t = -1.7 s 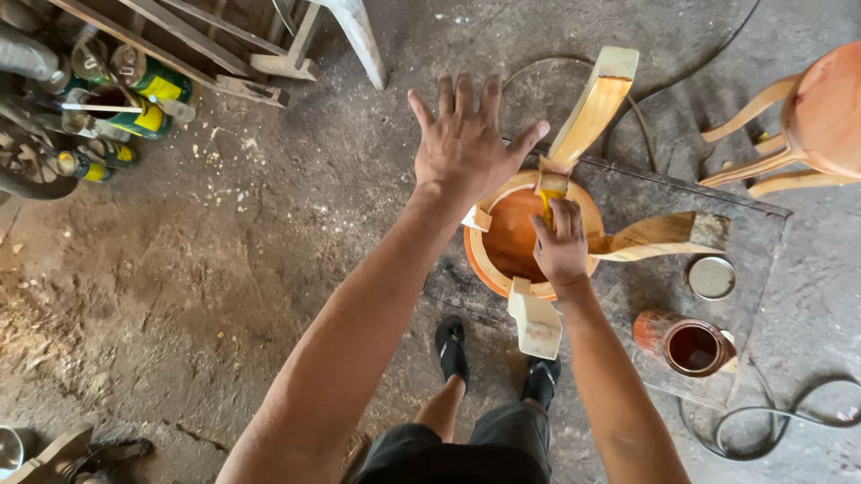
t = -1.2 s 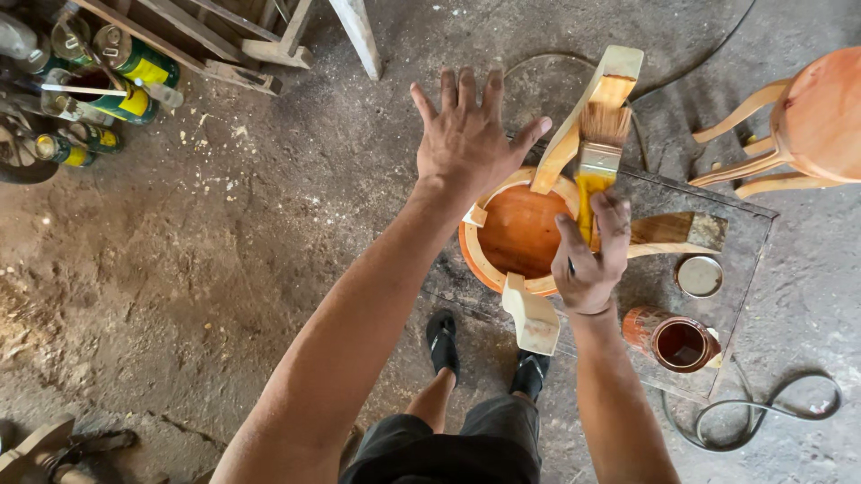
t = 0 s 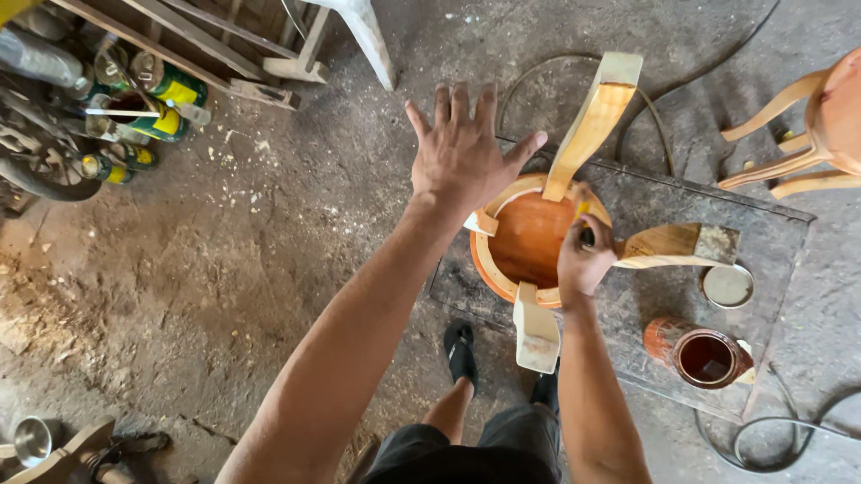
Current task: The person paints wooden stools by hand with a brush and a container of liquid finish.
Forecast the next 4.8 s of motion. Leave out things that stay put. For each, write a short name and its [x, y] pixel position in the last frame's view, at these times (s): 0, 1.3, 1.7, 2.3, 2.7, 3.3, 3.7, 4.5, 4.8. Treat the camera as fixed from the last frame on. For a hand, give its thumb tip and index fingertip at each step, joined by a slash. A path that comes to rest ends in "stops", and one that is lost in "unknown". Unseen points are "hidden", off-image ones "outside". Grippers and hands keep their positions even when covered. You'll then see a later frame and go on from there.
yellow-handled paintbrush: [583, 212] [532, 212] [525, 217] [513, 249] [500, 247] [513, 248] [544, 218] [524, 206] [557, 262]
right hand: [582, 217]/[585, 211] [532, 219]/[534, 211] [533, 225]/[534, 213] [523, 241]/[522, 239] [509, 258]/[512, 250] [526, 251]/[522, 241] [538, 226]/[541, 217] [519, 222]/[516, 211] [564, 278]/[569, 273]

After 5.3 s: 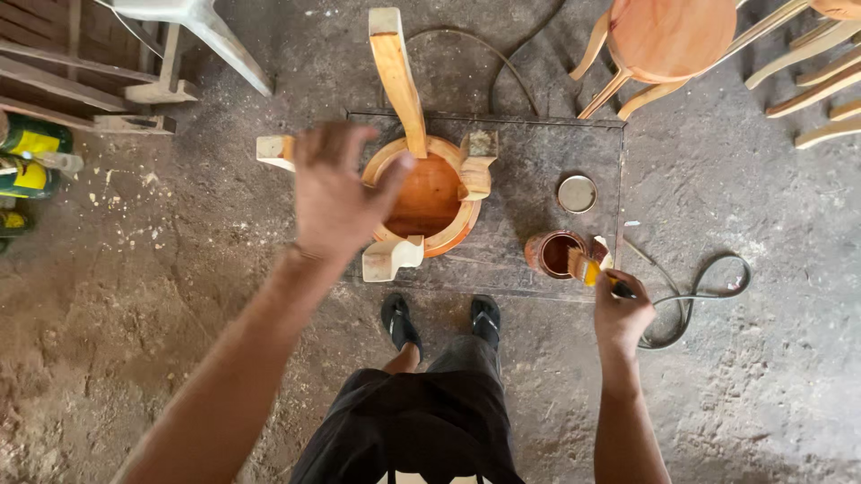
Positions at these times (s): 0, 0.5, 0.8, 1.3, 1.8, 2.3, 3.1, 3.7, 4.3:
yellow-handled paintbrush: [593, 274] [604, 265] [594, 262] [610, 281] [581, 272] [462, 256] [474, 207] [473, 198] [466, 244]
partly varnished round wooden stool with curved legs: [414, 188] [414, 188] [429, 194] [406, 206] [399, 203] [397, 194] [391, 179] [378, 197] [382, 202]
left hand: [403, 160]/[367, 142] [429, 262]/[376, 225] [412, 245]/[376, 252] [344, 262]/[305, 272] [308, 241]/[277, 241] [264, 197]/[246, 201] [225, 175]/[211, 186] [236, 175]/[217, 175] [241, 167]/[221, 166]
right hand: [605, 275]/[609, 273] [617, 265]/[622, 261] [605, 260]/[608, 259] [628, 282]/[630, 282] [607, 275]/[602, 275] [469, 261]/[471, 255] [482, 209]/[482, 208] [482, 199]/[482, 195] [471, 253]/[470, 253]

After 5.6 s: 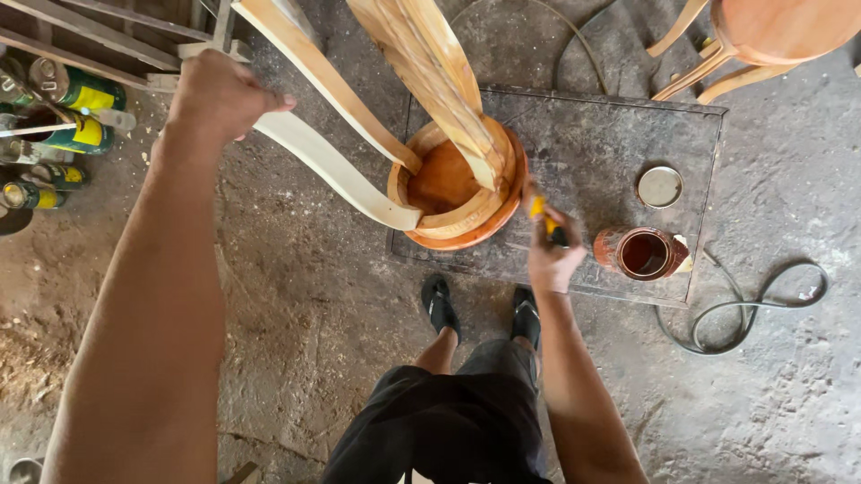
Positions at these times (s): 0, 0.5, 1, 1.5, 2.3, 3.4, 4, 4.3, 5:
yellow-handled paintbrush: [538, 208] [477, 257] [454, 245] [474, 234] [505, 229] [495, 234] [547, 262] [557, 282] [509, 202]
partly varnished round wooden stool with curved legs: [433, 167] [436, 167] [445, 141] [456, 137] [471, 129] [469, 156] [461, 177] [463, 155] [463, 155]
left hand: [292, 105]/[262, 114] [292, 101]/[249, 107] [308, 75]/[277, 58] [322, 64]/[276, 51] [338, 46]/[325, 44] [365, 119]/[350, 120] [460, 218]/[416, 210] [454, 191]/[397, 172] [459, 148]/[409, 91]
right hand: [543, 218]/[547, 212] [467, 272]/[467, 260] [450, 260]/[447, 248] [468, 245]/[463, 244] [491, 238]/[491, 233] [508, 233]/[508, 226] [548, 267]/[552, 259] [558, 291]/[558, 282] [511, 231]/[502, 221]

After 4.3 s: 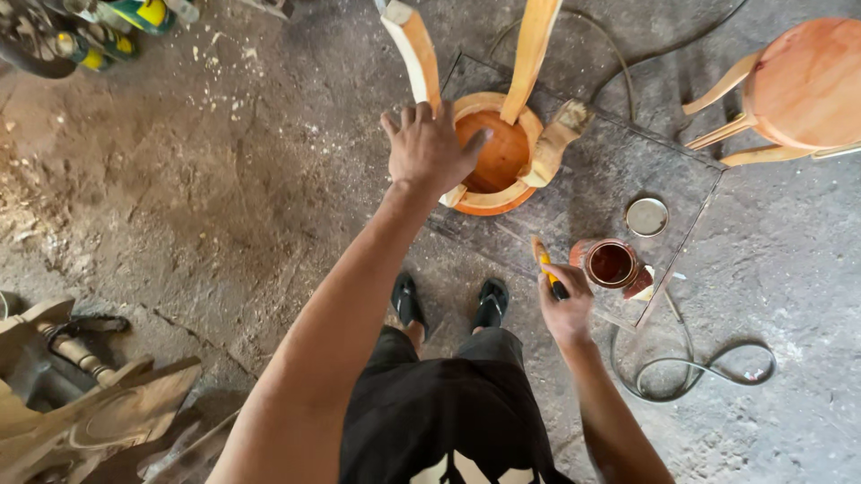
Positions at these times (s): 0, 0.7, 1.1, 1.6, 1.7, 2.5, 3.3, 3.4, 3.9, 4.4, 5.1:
yellow-handled paintbrush: [546, 266] [531, 183] [543, 180] [529, 195] [532, 188] [551, 187] [566, 196] [599, 195] [597, 188] [593, 171] [635, 44]
left hand: [487, 131]/[443, 98] [507, 86]/[484, 16] [504, 97]/[482, 36] [506, 102]/[482, 46] [504, 101]/[484, 48] [510, 106]/[491, 51] [503, 112]/[495, 61] [498, 110]/[488, 65] [475, 132]/[470, 89] [477, 141]/[482, 98] [481, 157]/[483, 108]
right hand: [544, 275]/[547, 266] [522, 212]/[517, 197] [527, 202]/[522, 193] [532, 219]/[523, 200] [525, 218]/[516, 200] [542, 208]/[542, 199] [562, 206]/[554, 201] [607, 204]/[608, 197] [601, 181]/[600, 180] [604, 163]/[603, 162] [632, 20]/[625, 22]

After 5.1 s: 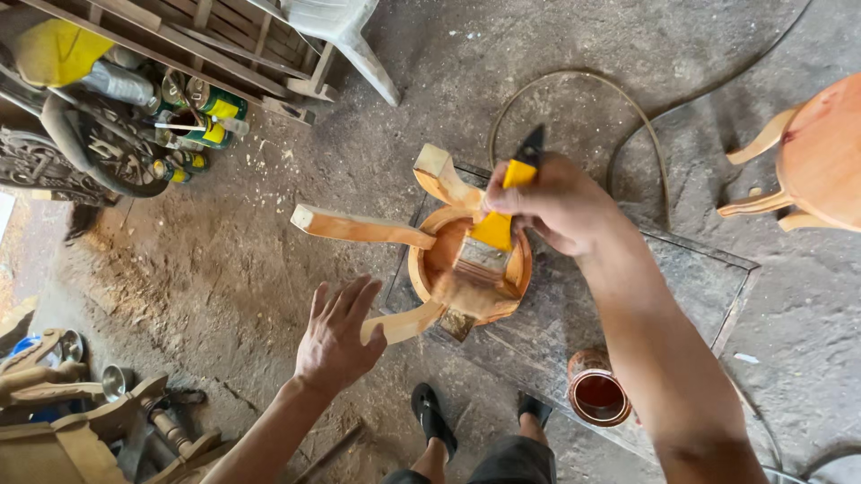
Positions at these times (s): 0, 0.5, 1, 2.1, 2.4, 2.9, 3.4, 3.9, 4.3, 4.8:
yellow-handled paintbrush: [495, 226] [512, 256] [544, 258] [561, 326] [526, 227] [492, 205] [508, 207] [506, 212] [522, 227] [454, 170]
left hand: [378, 327]/[373, 280] [378, 329]/[372, 282] [377, 332]/[371, 286] [382, 322]/[371, 281] [407, 318]/[388, 288] [411, 208]/[424, 163] [411, 216]/[446, 168] [426, 218]/[440, 169] [425, 218]/[441, 170] [378, 318]/[349, 282]
right hand: [481, 206]/[483, 201] [508, 245]/[513, 245] [545, 256]/[549, 252] [579, 336]/[578, 335] [553, 243]/[556, 228] [523, 220]/[523, 209] [521, 213]/[522, 204] [521, 220]/[519, 218] [530, 218]/[529, 215] [446, 162]/[455, 163]

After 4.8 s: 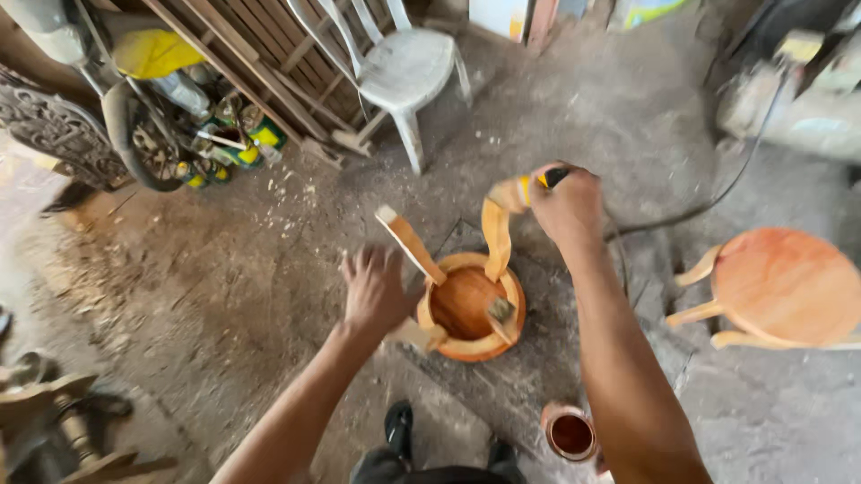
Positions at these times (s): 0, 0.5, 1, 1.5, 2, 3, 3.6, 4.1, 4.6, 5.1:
yellow-handled paintbrush: [533, 186] [489, 179] [405, 177] [420, 172] [469, 224] [491, 346] [577, 430] [588, 409] [605, 456] [507, 325]
left hand: [421, 287]/[400, 250] [392, 312]/[382, 305] [435, 311]/[417, 286] [439, 314]/[427, 280] [436, 314]/[420, 288] [371, 317]/[372, 307] [379, 291]/[382, 254] [435, 297]/[434, 274] [453, 313]/[465, 294] [434, 305]/[456, 292]
right hand: [532, 177]/[535, 182] [489, 179]/[492, 171] [408, 186]/[415, 173] [426, 181]/[428, 173] [479, 225]/[485, 223] [488, 357]/[497, 350] [586, 436]/[595, 443] [587, 402]/[592, 406] [619, 470]/[618, 466] [523, 331]/[523, 324]

